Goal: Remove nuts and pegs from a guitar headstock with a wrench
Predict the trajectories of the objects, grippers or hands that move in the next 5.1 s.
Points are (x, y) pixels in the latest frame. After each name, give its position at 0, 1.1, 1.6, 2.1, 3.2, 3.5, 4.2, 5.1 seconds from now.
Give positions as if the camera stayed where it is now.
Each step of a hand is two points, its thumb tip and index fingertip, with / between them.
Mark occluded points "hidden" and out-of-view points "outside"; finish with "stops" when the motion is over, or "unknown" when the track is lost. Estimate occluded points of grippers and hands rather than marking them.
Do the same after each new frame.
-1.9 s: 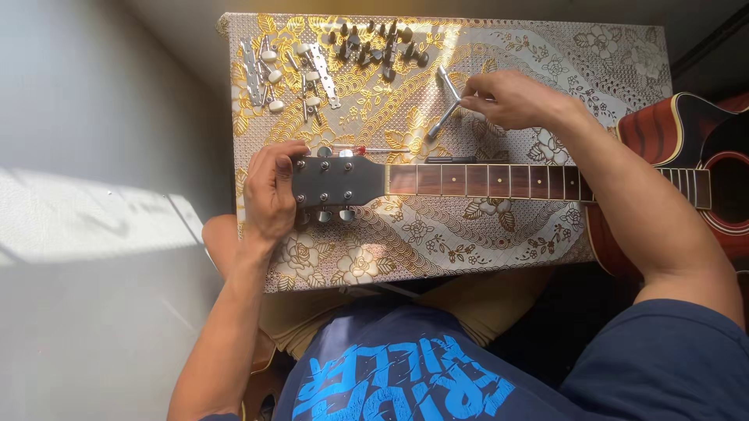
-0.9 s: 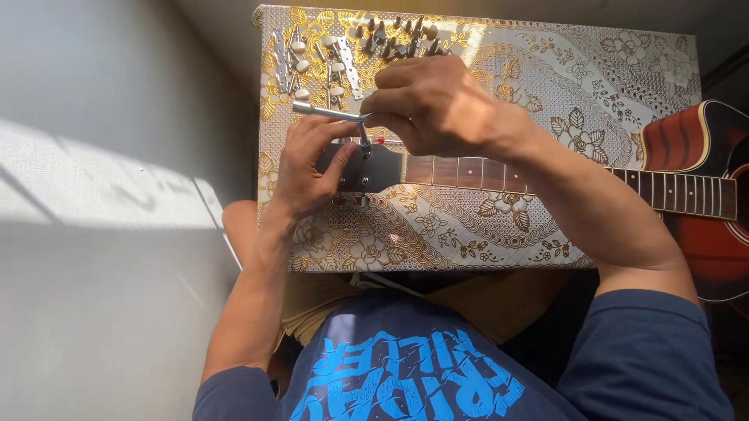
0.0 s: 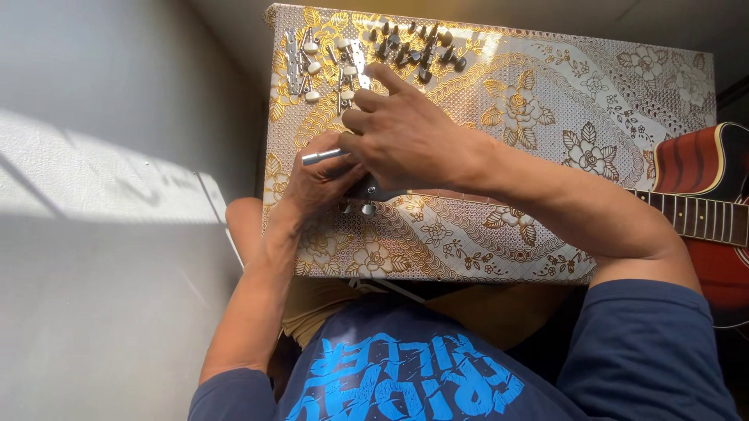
silver Y-shaped socket wrench: (345, 151) (343, 162) (350, 133) (358, 148) stops
left hand: (367, 164)/(374, 155) (359, 161)/(365, 158) (366, 157)/(368, 167) (374, 162)/(377, 154) (375, 161)/(373, 163) (377, 159)/(369, 156) (375, 155)/(375, 155) (379, 154)/(364, 157)
right hand: (361, 164)/(350, 141) (358, 147)/(341, 149) (356, 152)/(362, 162) (363, 167)/(364, 145) (362, 162)/(375, 157) (359, 160)/(368, 153) stops

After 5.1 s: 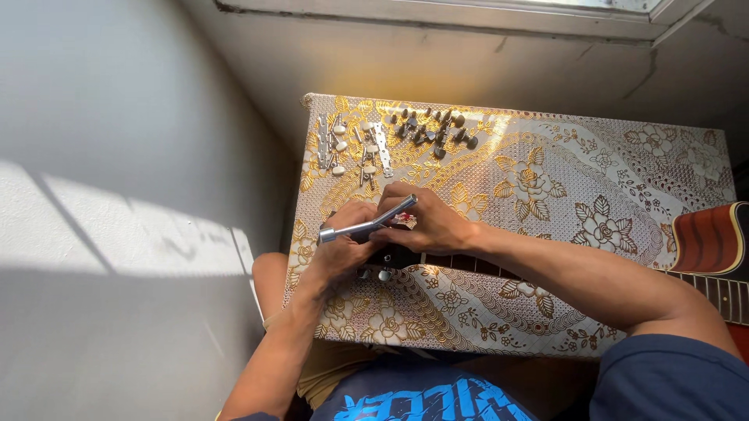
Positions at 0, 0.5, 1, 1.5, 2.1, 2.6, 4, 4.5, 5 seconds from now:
left hand: (394, 229)/(380, 231) (393, 233)/(384, 232) (392, 231)/(390, 229) (396, 231)/(386, 232) (389, 229)/(386, 230) (393, 230)/(383, 228) (395, 232)/(388, 233) stops

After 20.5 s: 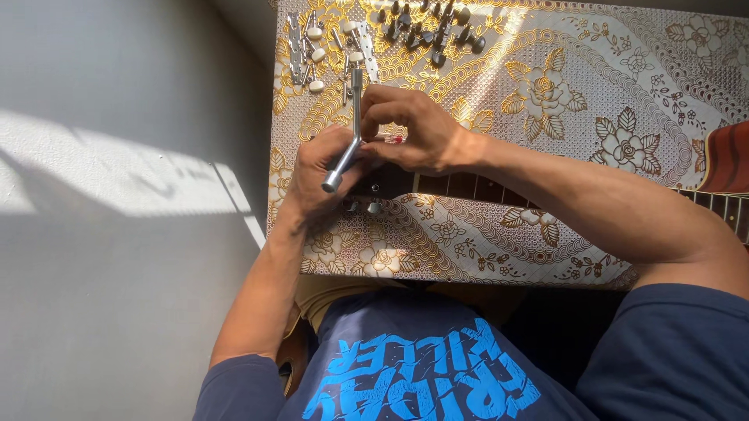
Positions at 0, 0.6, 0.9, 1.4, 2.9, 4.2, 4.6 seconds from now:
silver Y-shaped socket wrench: (357, 140) (356, 143) (359, 146) (359, 144) (362, 139) (420, 113) hidden
small silver tuning peg nut: hidden hidden hidden hidden hidden (382, 152) (361, 133)
left hand: (381, 154)/(375, 154) (372, 153)/(374, 154) (371, 153)/(375, 155) (378, 159)/(375, 157) (375, 164)/(374, 153) (377, 154)/(375, 145) (354, 134)/(355, 120)
right hand: (358, 148)/(366, 145) (353, 150)/(362, 148) (357, 153)/(366, 146) (361, 156)/(369, 147) (362, 150)/(368, 148) (434, 114)/(431, 118) (391, 121)/(396, 123)

